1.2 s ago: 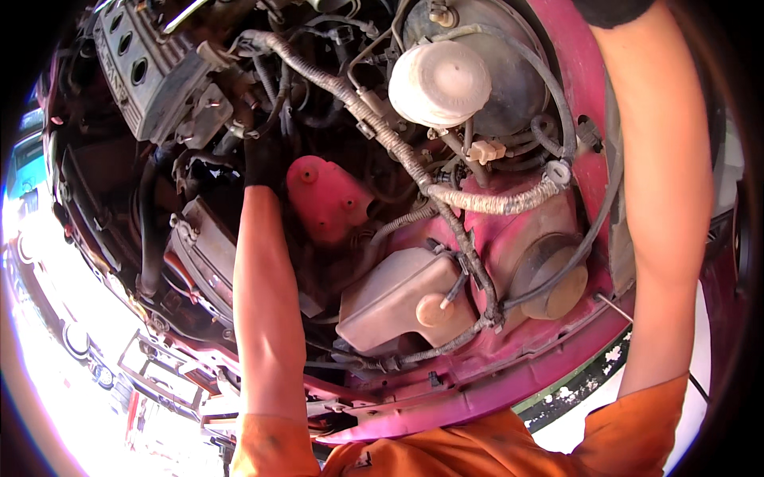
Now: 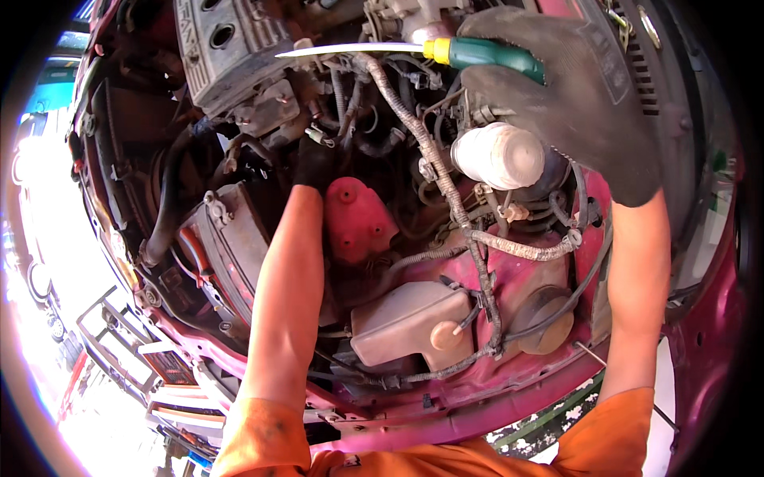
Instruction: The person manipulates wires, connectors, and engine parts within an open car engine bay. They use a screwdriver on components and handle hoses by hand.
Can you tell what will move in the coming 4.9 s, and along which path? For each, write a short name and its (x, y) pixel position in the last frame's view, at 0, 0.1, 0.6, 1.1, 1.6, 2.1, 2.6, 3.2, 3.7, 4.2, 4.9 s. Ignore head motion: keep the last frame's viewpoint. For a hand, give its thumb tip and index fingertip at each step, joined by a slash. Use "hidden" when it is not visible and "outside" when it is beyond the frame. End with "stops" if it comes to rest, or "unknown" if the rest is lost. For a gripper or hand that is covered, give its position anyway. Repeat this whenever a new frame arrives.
green and yellow screwdriver: (430, 50) (425, 48) (370, 72) (375, 69) (345, 92) (342, 55) (353, 35) (342, 38) (327, 38) (347, 64) (401, 60)
left hand: (351, 138)/(344, 110) (355, 131)/(345, 107) (306, 125)/(308, 96) (306, 111)/(313, 92) (313, 104)/(299, 93) (315, 94)/(315, 84) (324, 95)/(326, 85) (325, 94)/(333, 85) (312, 100)/(324, 82) (321, 100)/(318, 87) (317, 98)/(319, 87)
right hand: (489, 80)/(484, 38) (485, 79)/(481, 37) (424, 61)/(406, 23) (405, 55)/(389, 36) (352, 74)/(343, 58) outside outside outside outside outside outside

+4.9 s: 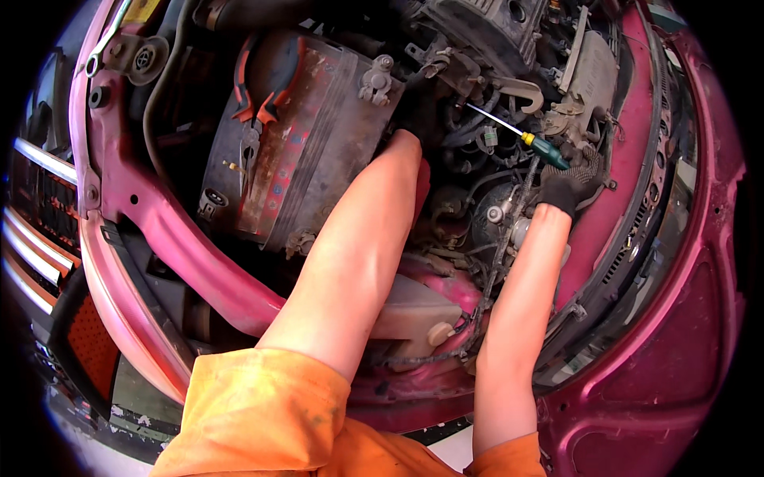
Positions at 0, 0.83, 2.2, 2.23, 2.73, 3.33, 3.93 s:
green and yellow screwdriver: (525, 137) (520, 140) (616, 188) (625, 191) (643, 343) (213, 311) (264, 70)
left hand: (450, 84)/(455, 78) (447, 88)/(451, 79) (428, 72)/(443, 73) (422, 69)/(437, 70) (448, 105)/(450, 110) unknown
right hand: (592, 143)/(590, 123) (557, 138)/(561, 129) (638, 213)/(630, 198) (646, 225)/(637, 207) (623, 360)/(609, 376) (244, 348)/(262, 329) (247, 130)/(289, 133)

